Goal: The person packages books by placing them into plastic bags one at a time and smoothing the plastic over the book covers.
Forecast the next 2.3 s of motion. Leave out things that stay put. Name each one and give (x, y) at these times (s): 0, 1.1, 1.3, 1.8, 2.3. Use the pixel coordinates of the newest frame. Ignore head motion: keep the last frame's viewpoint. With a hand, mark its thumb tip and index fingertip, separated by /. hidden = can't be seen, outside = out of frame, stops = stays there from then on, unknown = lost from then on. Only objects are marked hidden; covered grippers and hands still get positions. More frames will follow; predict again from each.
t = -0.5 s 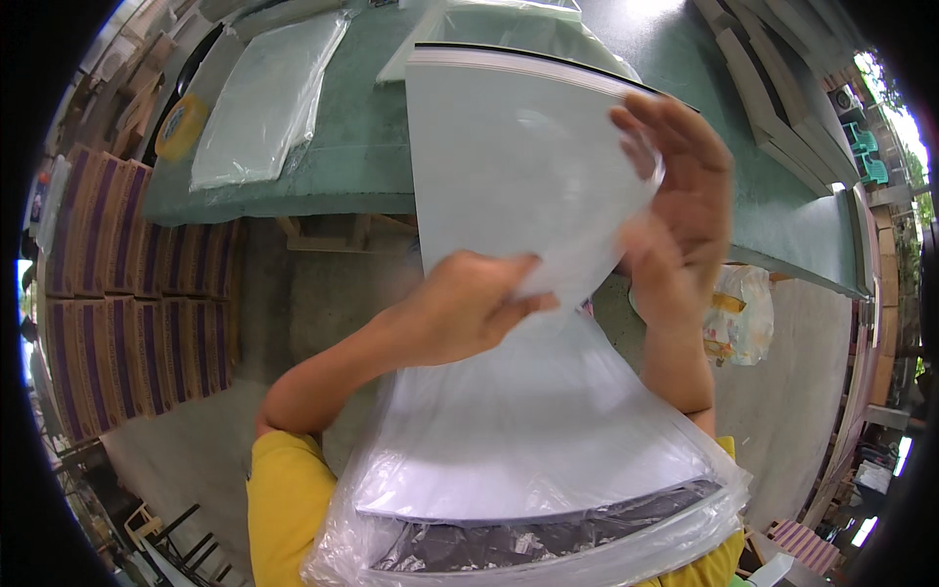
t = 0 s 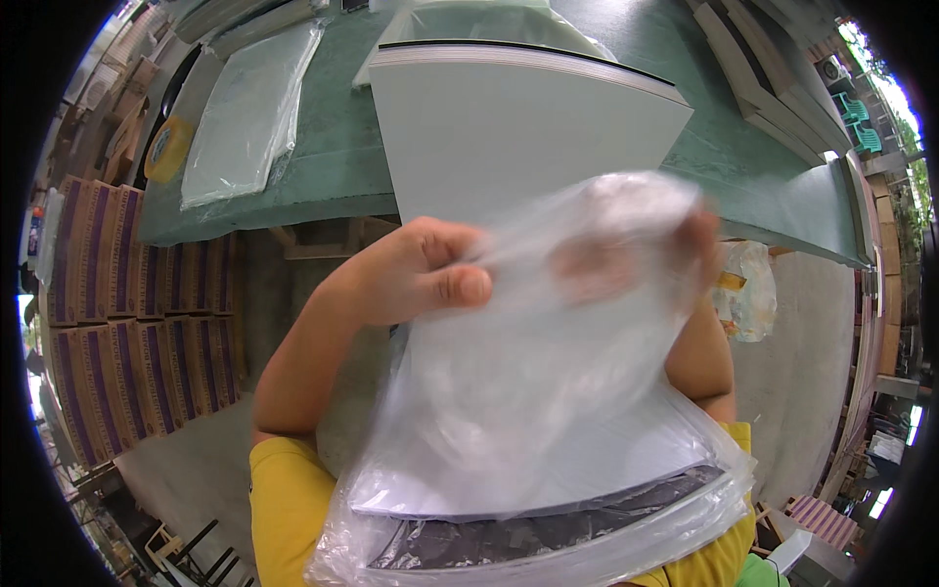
clear plastic bag: (550, 323) (462, 159) (514, 113) (528, 137) (511, 405)
thin book with white and black covers: (521, 147) (521, 147) (521, 147) (530, 196) (507, 390)
left hand: (463, 258)/(479, 262) (273, 128)/(259, 125) (333, 127)/(352, 50) (319, 152)/(368, 82) (396, 311)/(412, 297)
right hand: (634, 319)/(556, 336) (664, 192)/(652, 138) (703, 148)/(687, 84) (711, 178)/(699, 126) (596, 302)/(582, 296)

